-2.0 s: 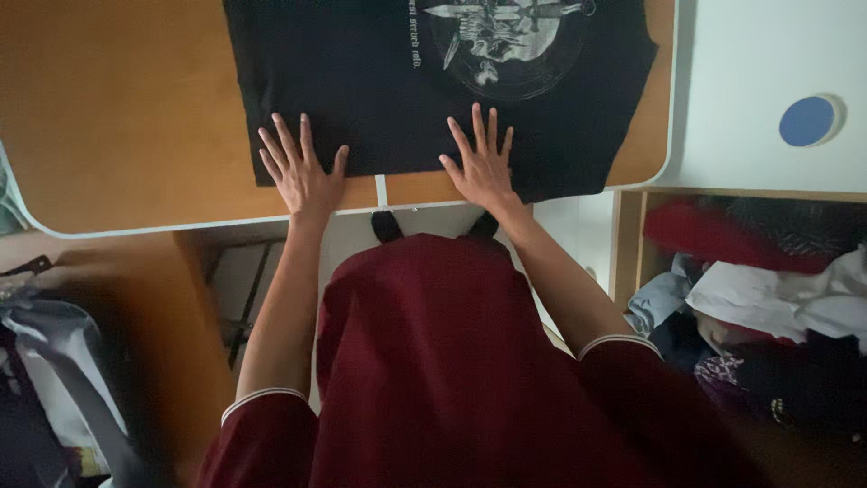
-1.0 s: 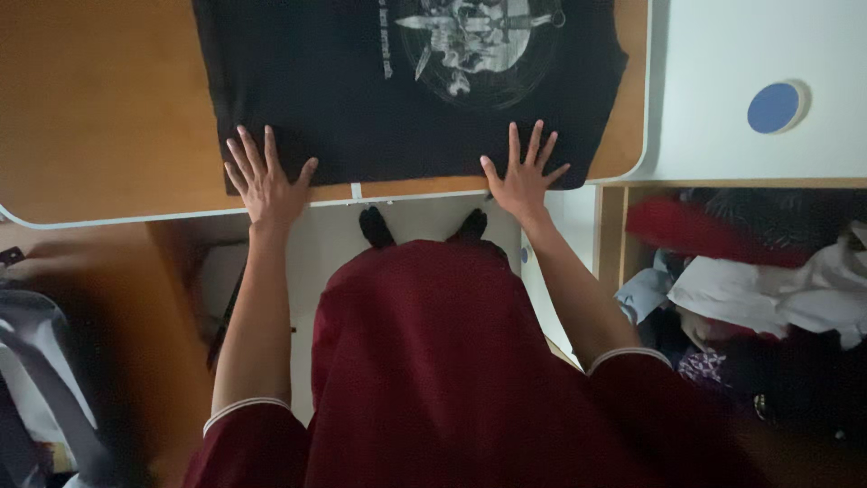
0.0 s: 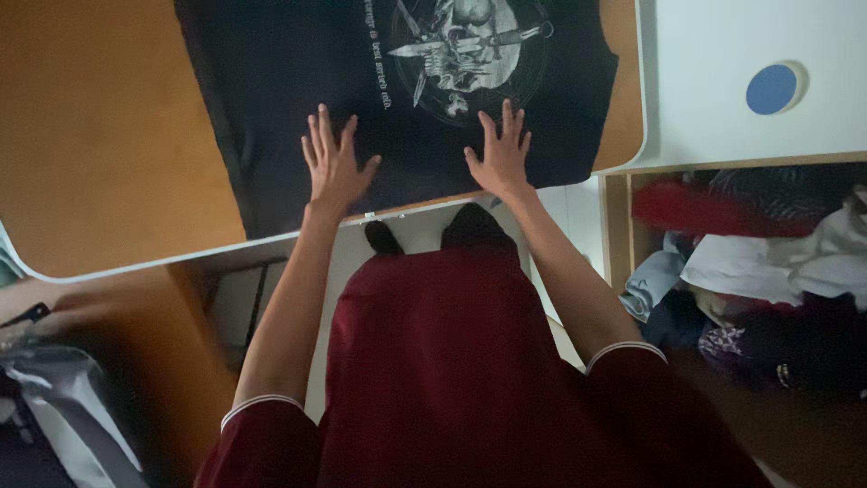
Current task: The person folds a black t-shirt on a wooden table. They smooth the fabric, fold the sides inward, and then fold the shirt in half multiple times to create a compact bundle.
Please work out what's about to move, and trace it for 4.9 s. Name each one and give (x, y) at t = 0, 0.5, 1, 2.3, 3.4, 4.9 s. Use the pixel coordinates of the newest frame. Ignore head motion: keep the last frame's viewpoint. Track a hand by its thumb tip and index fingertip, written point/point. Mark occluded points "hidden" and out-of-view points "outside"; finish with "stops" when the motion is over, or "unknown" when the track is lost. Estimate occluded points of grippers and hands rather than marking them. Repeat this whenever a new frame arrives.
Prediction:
black t-shirt with skull print: (404, 89) (394, 65) (394, 65) (378, 50) (393, 10) outside
left hand: (378, 160)/(351, 116) (426, 114)/(410, 70) outside outside outside outside
right hand: (468, 151)/(483, 113) (473, 120)/(483, 83) outside outside outside outside

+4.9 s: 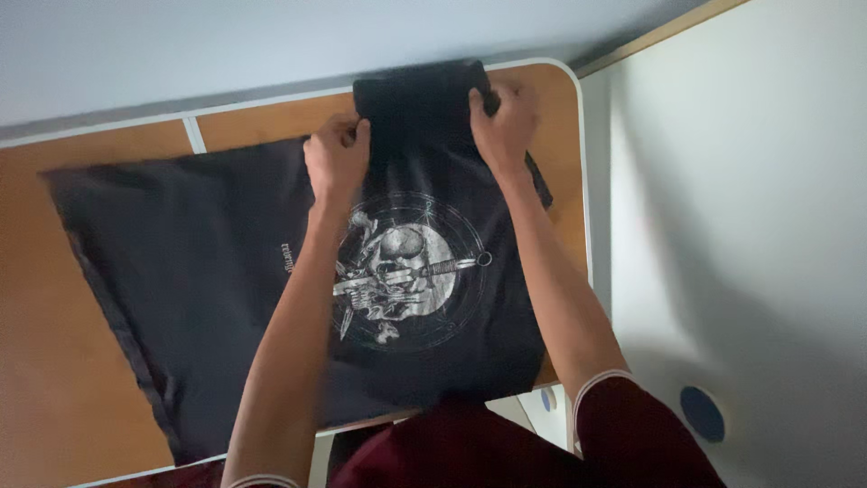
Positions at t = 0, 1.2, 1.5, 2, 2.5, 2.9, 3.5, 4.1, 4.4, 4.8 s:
black t-shirt with skull print: (318, 282) (298, 319) stops
left hand: (363, 120)/(354, 121) (410, 201)/(406, 175) (437, 286)/(441, 257) (399, 273)/(393, 247) (339, 222)/(318, 184) (262, 218)/(243, 191) (156, 219)/(99, 191) (176, 240)/(125, 211) (244, 337)/(219, 306) (219, 388)/(196, 358)
right hand: (477, 90)/(490, 88) (454, 269)/(479, 231) (432, 335)/(442, 298) (456, 307)/(472, 273) (441, 215)/(458, 179) (339, 233)/(327, 201) (324, 224)/(312, 186) (318, 233)/(325, 191) (293, 350)/(290, 312) (346, 402)/(346, 367)

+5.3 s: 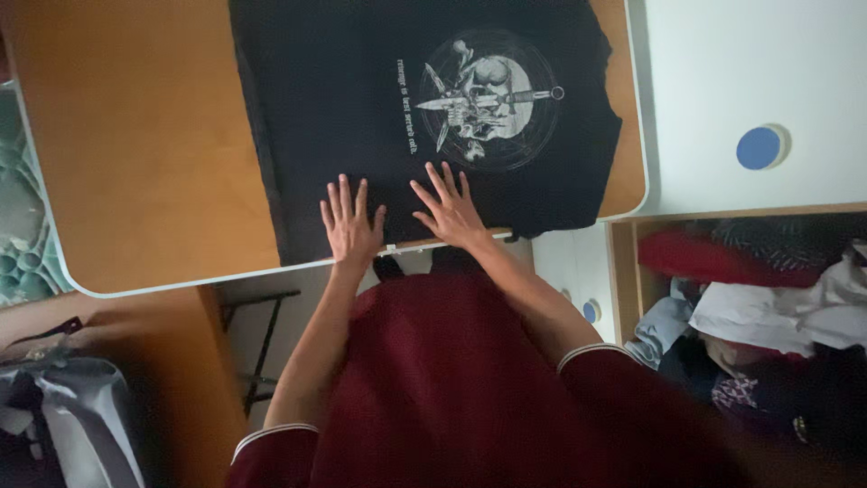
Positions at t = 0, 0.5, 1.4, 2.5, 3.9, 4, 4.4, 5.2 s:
black t-shirt with skull print: (423, 115) (423, 115) (423, 115) (423, 115) (423, 115) (423, 115) (423, 115) (410, 94)
left hand: (381, 208)/(361, 181) (348, 226)/(318, 201) (391, 222)/(373, 192) (466, 207)/(459, 174) (350, 223)/(318, 204) (345, 223)/(314, 204) (336, 218)/(305, 202) (513, 212)/(499, 206)
right hand: (416, 216)/(412, 184) (417, 233)/(411, 194) (415, 219)/(404, 194) (495, 184)/(494, 157) (565, 199)/(624, 193) (560, 197)/(605, 183) (539, 195)/(564, 172) (568, 183)/(599, 191)

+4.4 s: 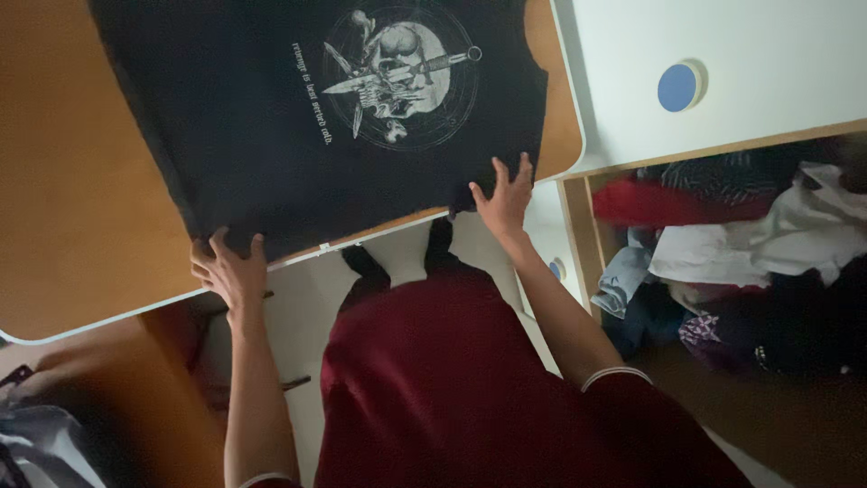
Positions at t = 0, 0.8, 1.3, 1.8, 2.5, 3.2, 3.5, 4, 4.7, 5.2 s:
black t-shirt with skull print: (339, 106) (337, 104) (338, 99) (345, 86) (344, 107) (350, 103) (342, 92) (325, 97) (322, 73) (322, 58)
left hand: (261, 243)/(223, 232) (448, 209)/(435, 205) (456, 194)/(430, 195) (453, 190)/(433, 181) (359, 206)/(355, 205) (246, 259)/(204, 264) (223, 261)/(226, 274) (151, 235)/(173, 227) (119, 172)/(140, 163) (136, 155)/(152, 153)
right hand: (473, 187)/(495, 161) (503, 170)/(537, 173) (502, 179)/(510, 188) (513, 188)/(508, 183) (519, 152)/(512, 147) (522, 125)/(520, 114) (516, 120)/(515, 110) (532, 141)/(530, 133) (529, 45)/(535, 43) (513, 6)/(516, 9)

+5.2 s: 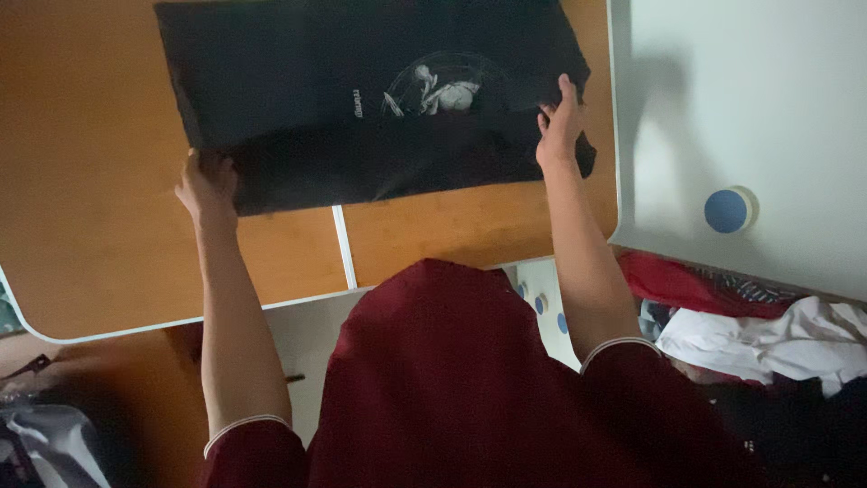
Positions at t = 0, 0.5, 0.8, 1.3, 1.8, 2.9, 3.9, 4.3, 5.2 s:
black t-shirt with skull print: (382, 98) (384, 109) (389, 113) (404, 119) (402, 128) (406, 148) (414, 159) stops
left hand: (193, 155)/(207, 156) (182, 162)/(199, 157) (247, 205)/(259, 221) (268, 216)/(275, 229) (258, 229)/(266, 242) (256, 255)/(238, 259) (255, 263)/(251, 264) (245, 265)/(241, 262) (218, 185)/(223, 185)
right hand: (565, 82)/(565, 84) (563, 84)/(549, 81) (563, 149)/(575, 139) (586, 176)/(593, 167) (587, 181)/(596, 183) (596, 184)/(606, 187) (432, 226)/(438, 224) (431, 228)/(435, 222) (435, 231)/(438, 216)

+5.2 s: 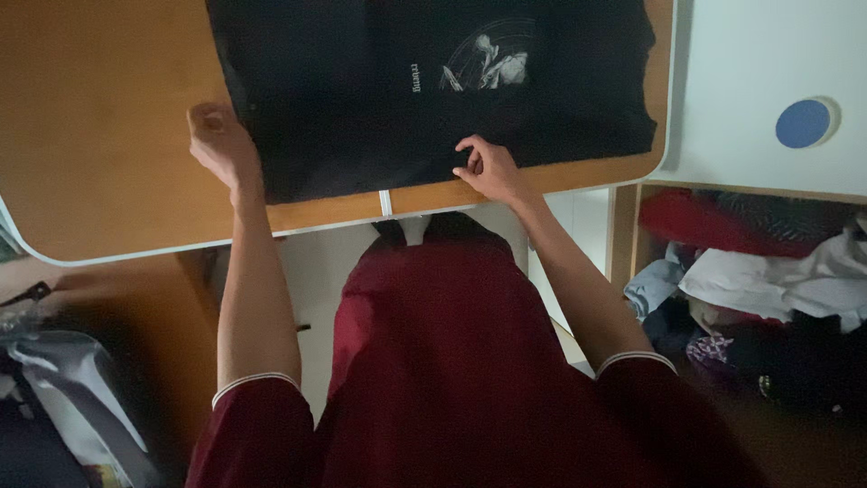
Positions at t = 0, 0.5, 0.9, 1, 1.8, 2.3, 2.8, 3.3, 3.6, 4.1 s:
black t-shirt with skull print: (436, 84) (437, 88) (440, 82) (438, 82) (431, 61) (433, 60) (428, 69) stops
left hand: (220, 107)/(226, 108) (231, 102)/(232, 102) (263, 106)/(254, 110) (260, 103)/(252, 108) (415, 134)/(399, 109) (463, 163)/(428, 97) (460, 141)/(438, 89) (441, 141)/(436, 102) (382, 127)/(375, 92) (306, 123)/(307, 108)
right hand: (455, 171)/(459, 155) (453, 174)/(456, 157) (455, 171)/(459, 155) (456, 169)/(459, 153) (484, 102)/(488, 88) (497, 79)/(501, 73) (474, 149)/(473, 111) (467, 149)/(474, 91) (467, 149)/(474, 91) (390, 150)/(377, 117)

